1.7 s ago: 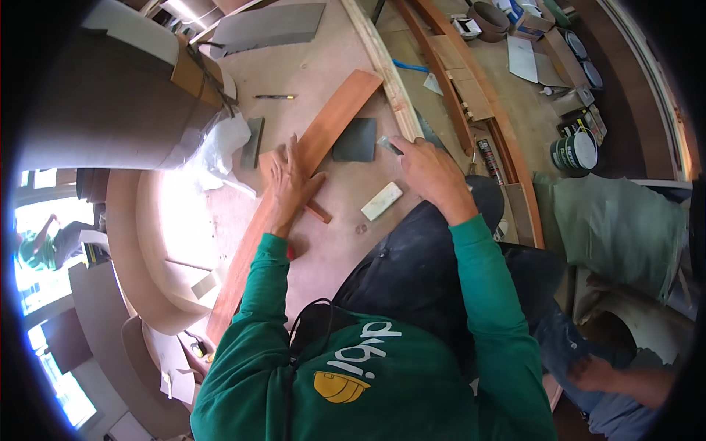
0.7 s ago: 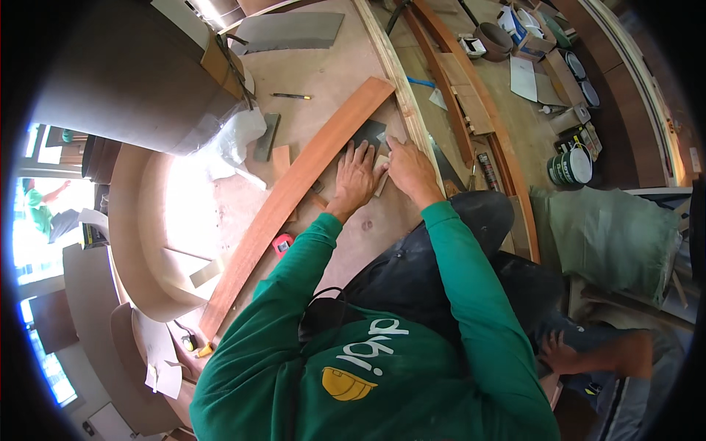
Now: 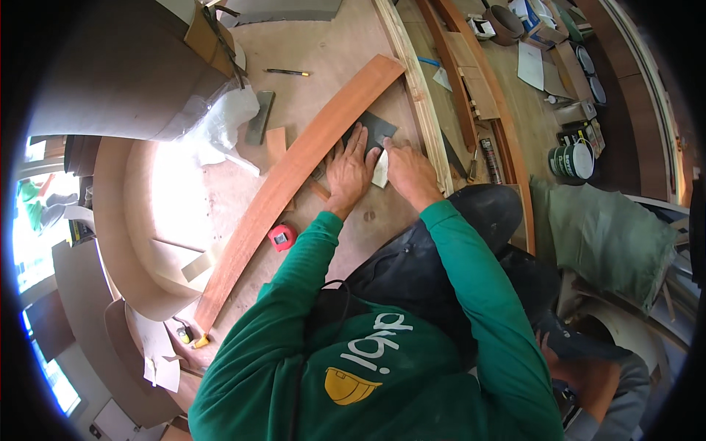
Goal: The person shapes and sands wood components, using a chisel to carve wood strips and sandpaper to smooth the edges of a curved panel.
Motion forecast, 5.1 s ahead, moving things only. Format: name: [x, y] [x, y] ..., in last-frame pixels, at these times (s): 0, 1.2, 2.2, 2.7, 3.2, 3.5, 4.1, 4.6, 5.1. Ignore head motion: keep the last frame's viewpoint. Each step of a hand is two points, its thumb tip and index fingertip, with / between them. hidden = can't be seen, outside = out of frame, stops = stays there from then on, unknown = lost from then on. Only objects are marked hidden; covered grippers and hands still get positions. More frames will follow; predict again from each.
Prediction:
wood-handled chisel: [385, 143] [382, 149] [387, 141] [379, 146] [382, 135] [372, 135] [373, 139] [374, 154] [386, 144]
dark gray sandpaper square: [373, 133] [373, 135] [375, 135] [370, 135] [366, 129] [357, 122] [366, 123] [369, 134] [375, 135]
left hand: [378, 151]/[364, 129] [381, 159]/[358, 125] [383, 162]/[359, 127] [370, 161]/[353, 126] [366, 160]/[354, 125] [361, 152]/[347, 119] [352, 153]/[350, 130] [365, 160]/[357, 139] [371, 159]/[363, 137]
right hand: [396, 151]/[393, 139] [398, 156]/[395, 141] [395, 156]/[396, 141] [386, 160]/[388, 144] [380, 152]/[387, 144] [368, 146]/[372, 142] [359, 152]/[360, 153] [387, 165]/[384, 149] [395, 158]/[393, 145]

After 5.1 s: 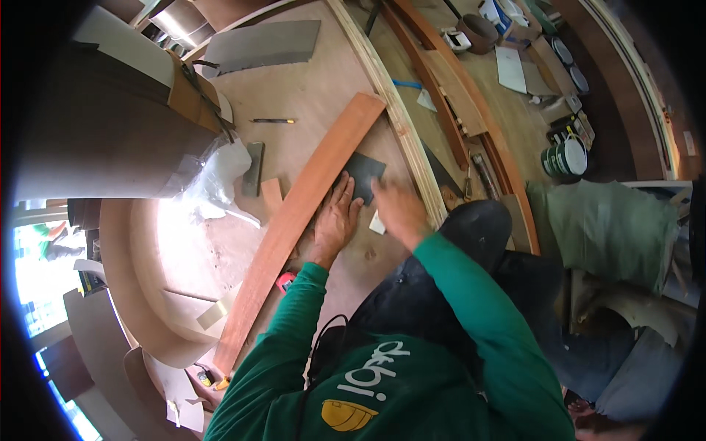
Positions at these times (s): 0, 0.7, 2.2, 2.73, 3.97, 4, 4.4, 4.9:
wood-handled chisel: [375, 184] [372, 196] [412, 185] [487, 206] [467, 329] [467, 327] [467, 321] [467, 328]
left hand: [362, 201]/[352, 180] [360, 201]/[351, 180] [363, 202]/[342, 175] [364, 179]/[350, 161] [474, 269]/[482, 248] [474, 268]/[482, 247] [480, 265]/[485, 245] [481, 257]/[482, 238]
right hand: [386, 197]/[382, 183] [383, 201]/[380, 186] [415, 169]/[407, 165] [502, 169]/[490, 172] [487, 312]/[480, 309] [487, 311]/[480, 308] [484, 303]/[478, 302] [488, 311]/[480, 312]

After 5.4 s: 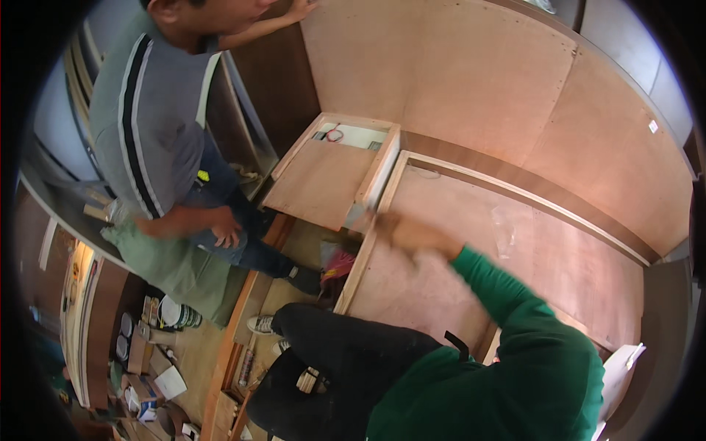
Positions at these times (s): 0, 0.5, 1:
wood-handled chisel: [381, 225] [455, 19] [451, 17]
right hand: [379, 230]/[370, 222] [471, 24]/[467, 1] [455, 21]/outside

